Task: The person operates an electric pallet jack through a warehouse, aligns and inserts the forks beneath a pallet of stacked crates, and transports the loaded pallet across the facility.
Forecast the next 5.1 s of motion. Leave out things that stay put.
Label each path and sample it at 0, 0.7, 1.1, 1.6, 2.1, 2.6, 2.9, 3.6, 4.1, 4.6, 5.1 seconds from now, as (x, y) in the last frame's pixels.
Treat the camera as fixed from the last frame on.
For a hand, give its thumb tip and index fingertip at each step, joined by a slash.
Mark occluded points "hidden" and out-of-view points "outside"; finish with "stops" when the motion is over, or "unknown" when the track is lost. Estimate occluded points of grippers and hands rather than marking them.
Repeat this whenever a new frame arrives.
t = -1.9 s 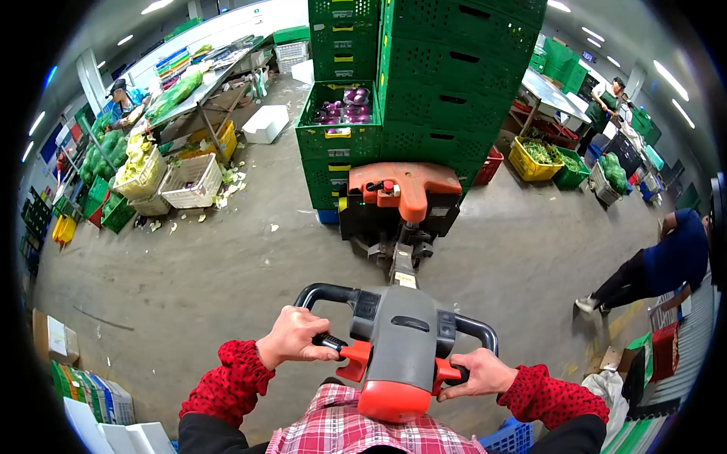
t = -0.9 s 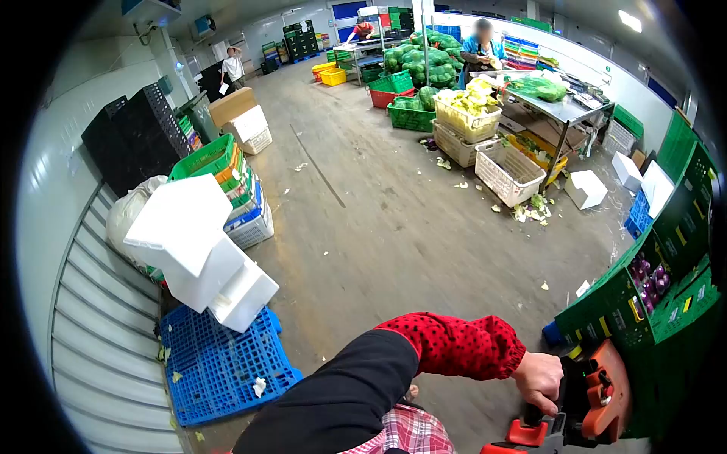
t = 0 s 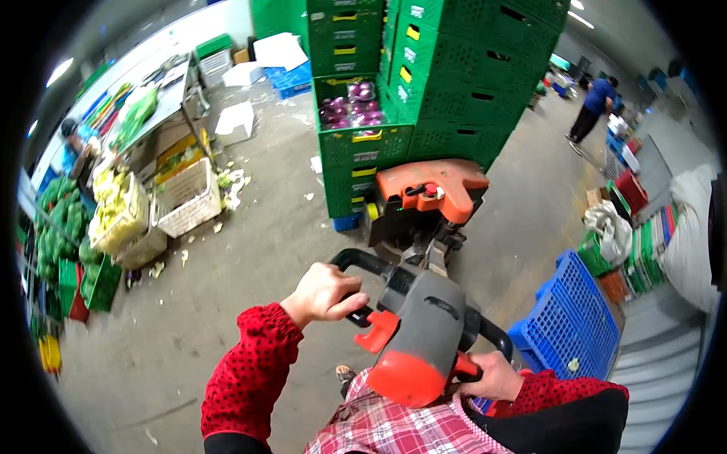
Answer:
orange and black electric pallet jack: (429, 207) (330, 197) (263, 214) (187, 225) (134, 258) (114, 263) (102, 271) (112, 324) (105, 307) (90, 316) (82, 321)
blue pallet stacked with green crates: (420, 91) (337, 70) (270, 84) (189, 114) (120, 167) (98, 184) (83, 202) (73, 262) (72, 250) (58, 266) (48, 284)
left hand: (362, 297)/(344, 295) (242, 260)/(239, 258) (192, 263)/(195, 259) (149, 269)/(154, 262) (126, 268)/(130, 267) (113, 263)/(117, 263) (104, 273)/(108, 273) (105, 288)/(110, 289) (102, 283)/(106, 284) (93, 304)/(96, 303) (89, 311)/(92, 311)
right hand: (451, 387)/(462, 371) (286, 377)/(317, 371) (213, 372)/(235, 371) (152, 352)/(168, 355) (116, 331)/(130, 341) (106, 320)/(118, 327) (99, 325)/(108, 331) (97, 345)/(107, 350) (95, 336)/(106, 343) (93, 351)/(101, 357) (87, 355)/(95, 360)

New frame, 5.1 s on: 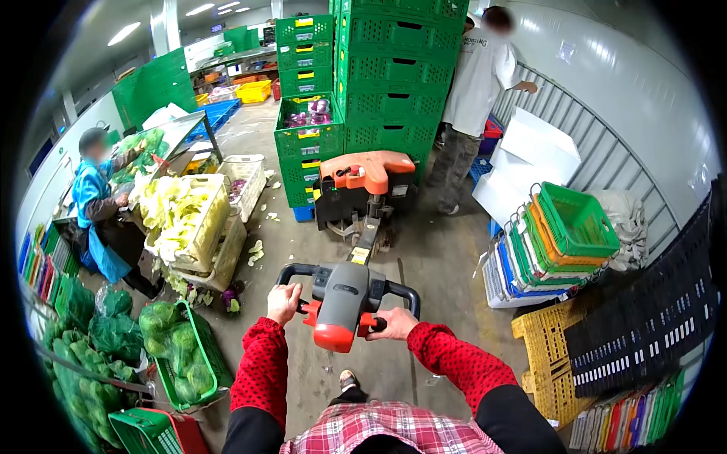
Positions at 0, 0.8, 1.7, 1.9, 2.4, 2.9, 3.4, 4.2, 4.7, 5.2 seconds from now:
orange and black electric pallet jack: (366, 190) (357, 254) (353, 358) (344, 381) (336, 446) outside outside outside hidden hidden
blue pallet stacked with green crates: (369, 93) (362, 133) (363, 227) (352, 260) (346, 387) outside outside hidden hidden hidden
left hand: (299, 289)/(296, 296) (281, 362)/(279, 368) (265, 445)/(264, 447) outside outside outside outside unknown
right hand: (367, 339)/(379, 326) (357, 416)/(369, 397) outside outside outside outside outside unknown

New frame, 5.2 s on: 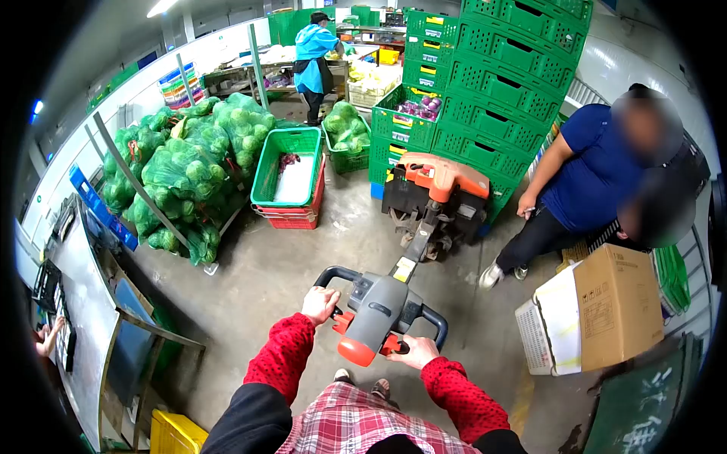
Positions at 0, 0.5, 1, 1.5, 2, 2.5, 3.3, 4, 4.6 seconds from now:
orange and black electric pallet jack: (437, 197) (415, 203) (406, 242) (384, 284) (365, 337) (335, 389) outside outside outside
blue pallet stacked with green crates: (475, 104) (453, 104) (451, 131) (435, 168) (420, 221) (376, 301) outside outside hidden
left hand: (338, 295)/(333, 301) (334, 303)/(328, 307) (304, 344)/(303, 343) (291, 373)/(291, 371) (269, 402)/(269, 400) (260, 436)/(262, 434) outside outside outside
right hand: (388, 359)/(407, 348) (382, 363)/(401, 352) (355, 405)/(377, 394) (339, 436)/(362, 426) outside/(336, 452) outside outside outside outside

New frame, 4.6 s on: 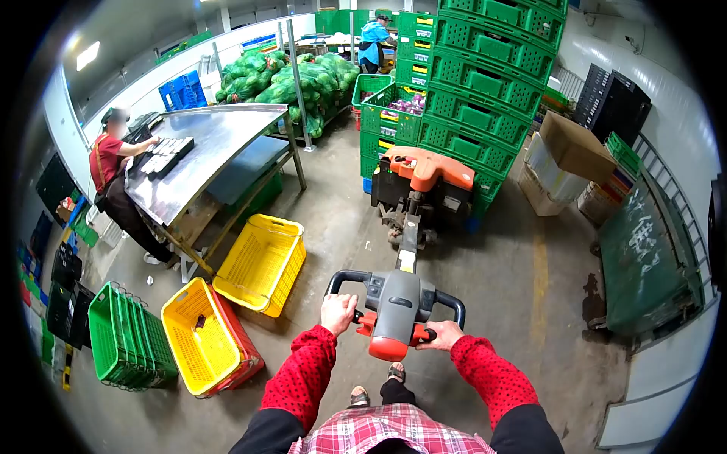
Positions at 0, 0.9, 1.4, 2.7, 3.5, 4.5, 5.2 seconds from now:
orange and black electric pallet jack: (423, 185) (401, 277) (396, 333) (586, 337) outside hidden hidden
blue pallet stacked with green crates: (454, 96) (441, 151) (443, 222) (627, 267) (529, 451) hidden hidden
left hand: (352, 304)/(353, 300) (339, 408)/(339, 404) (340, 451)/(337, 450) (513, 453)/outside outside unknown
right hand: (417, 348)/(429, 333) (410, 443)/(425, 425) outside (549, 453)/(552, 436) outside unknown

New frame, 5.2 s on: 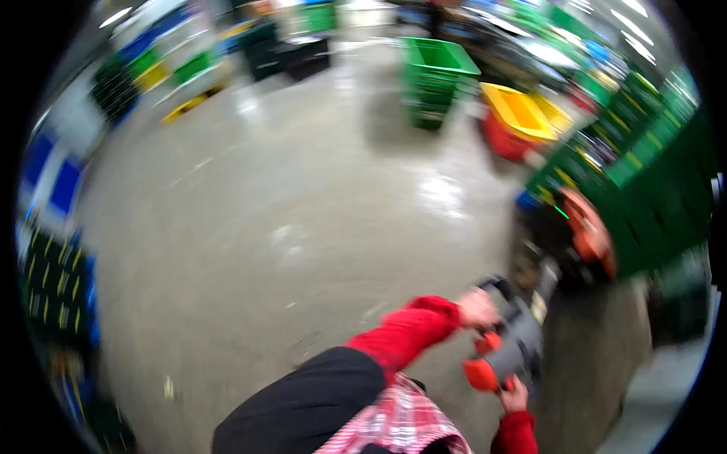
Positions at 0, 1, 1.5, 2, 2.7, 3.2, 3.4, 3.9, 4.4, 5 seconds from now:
orange and black electric pallet jack: (568, 241) (695, 294) hidden hidden outside hidden hidden (686, 362) hidden hidden
left hand: (485, 323)/(488, 320) (625, 349)/(622, 347) (624, 397)/(626, 395) (610, 404)/(610, 402) outside (569, 435)/(563, 432) (552, 444)/(552, 443) (571, 391)/(572, 388) (215, 426)/(227, 422) (55, 131)/(68, 132)
right hand: (502, 383)/(508, 377) (610, 413)/(616, 405) (610, 453)/(616, 444) outside/(603, 450) outside outside outside outside outside unknown

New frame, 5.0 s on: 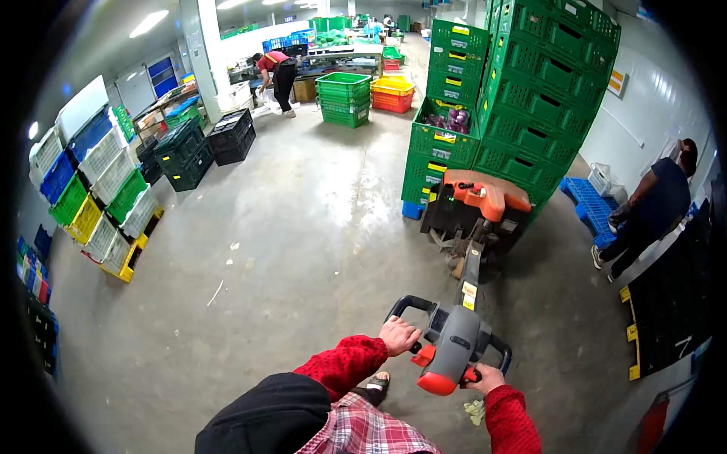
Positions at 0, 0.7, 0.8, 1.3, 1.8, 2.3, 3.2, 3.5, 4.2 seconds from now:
orange and black electric pallet jack: (479, 213) (587, 217) (603, 242) (644, 333) (637, 359) (629, 392) outside outside outside
blue pallet stacked with green crates: (505, 113) (604, 156) (623, 182) (677, 281) (676, 305) (681, 337) hidden hidden hidden
left hand: (415, 335)/(412, 334) (551, 309)/(545, 311) (568, 331)/(562, 333) (592, 400)/(588, 400) (572, 425)/(566, 426) (550, 450)/(542, 449) outside outside outside
right hand: (463, 385)/(473, 369) (574, 341)/(579, 330) (586, 357)/(589, 346) (601, 421)/(605, 411) (578, 450)/(584, 439) outside outside outside outside

